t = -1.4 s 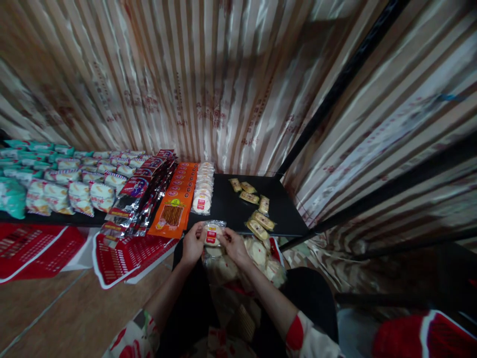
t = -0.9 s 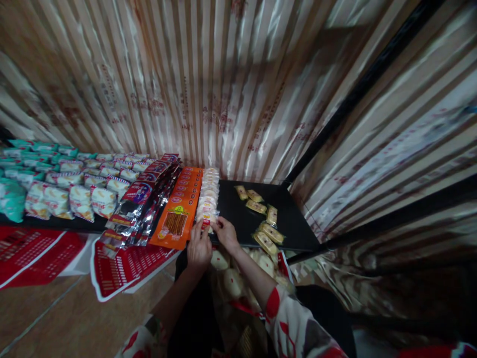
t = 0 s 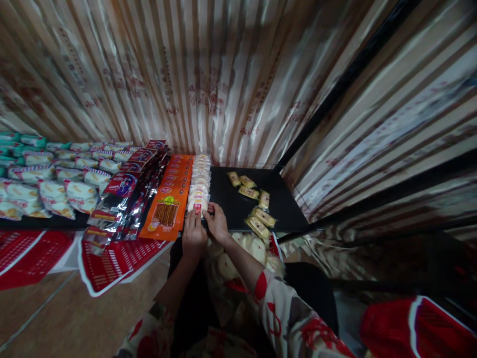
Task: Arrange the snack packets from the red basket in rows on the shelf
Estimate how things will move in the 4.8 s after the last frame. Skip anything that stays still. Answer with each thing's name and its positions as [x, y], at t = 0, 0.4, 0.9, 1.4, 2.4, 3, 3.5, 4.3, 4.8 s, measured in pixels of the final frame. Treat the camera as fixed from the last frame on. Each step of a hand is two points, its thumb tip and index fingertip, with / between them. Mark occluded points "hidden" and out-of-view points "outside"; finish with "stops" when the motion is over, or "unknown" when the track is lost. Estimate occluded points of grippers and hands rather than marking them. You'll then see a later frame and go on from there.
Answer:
round white rice cracker packet with red label: hidden hidden hidden [219, 248] [197, 214] [200, 208] stops
left hand: [200, 226]/[201, 213] [210, 243]/[216, 241] [210, 263]/[217, 257] [214, 248]/[219, 247] [195, 223]/[191, 211] [197, 217]/[195, 206] [198, 215]/[199, 206] [210, 232]/[216, 227] [222, 269]/[225, 267]
right hand: [205, 212]/[207, 206] [221, 240]/[215, 237] [225, 260]/[217, 250] [222, 255]/[219, 247] [204, 215]/[205, 213] [205, 213]/[207, 208] [194, 183]/[197, 174] [219, 244]/[216, 242] [229, 278]/[222, 271]

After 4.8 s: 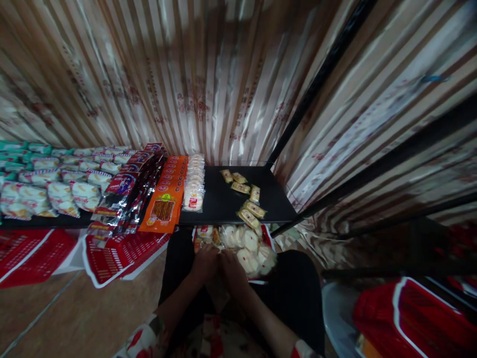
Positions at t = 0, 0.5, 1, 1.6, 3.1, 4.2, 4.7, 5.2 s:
round white rice cracker packet with red label: hidden [221, 258] [226, 235] [222, 181] [213, 164] stops
left hand: [216, 256]/[220, 255] [212, 246]/[219, 242] [221, 216]/[224, 223] [222, 187]/[220, 181] [216, 166]/[217, 166] [218, 263]/[221, 256] [211, 256]/[215, 253] [214, 243]/[212, 231]
right hand: [223, 265]/[217, 259] [225, 268]/[220, 257] [232, 239]/[227, 231] [227, 180]/[224, 181] [219, 164]/[219, 163] [220, 258]/[212, 250] [216, 267]/[211, 252] [227, 237]/[223, 228]

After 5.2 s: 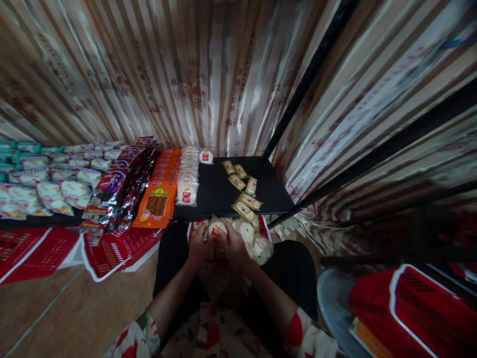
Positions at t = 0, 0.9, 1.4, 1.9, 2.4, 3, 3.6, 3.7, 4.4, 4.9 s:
round white rice cracker packet with red label: [217, 232] [217, 186] [213, 178] [210, 162] stops
round white rice cracker packet with red label: hidden hidden hidden hidden hidden hidden hidden hidden [247, 247] [232, 223]
right hand: [221, 231]/[218, 222] [222, 186]/[223, 181] [219, 179]/[218, 176] [217, 164]/[215, 160] [215, 161]/[214, 158] [230, 178]/[225, 174] [246, 242]/[245, 231] [246, 242]/[243, 231] [257, 237]/[253, 231] [242, 222]/[238, 219]

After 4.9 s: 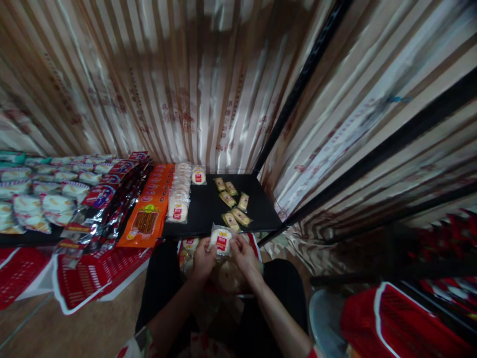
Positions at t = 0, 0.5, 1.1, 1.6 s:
round white rice cracker packet with red label: [221, 241] [211, 208] [203, 191] [200, 180]
left hand: [217, 245]/[216, 240] [207, 224]/[203, 212] [206, 202]/[203, 196] [203, 192]/[201, 186]
right hand: [230, 240]/[227, 236] [218, 210]/[216, 208] [210, 193]/[208, 191] [207, 183]/[205, 181]

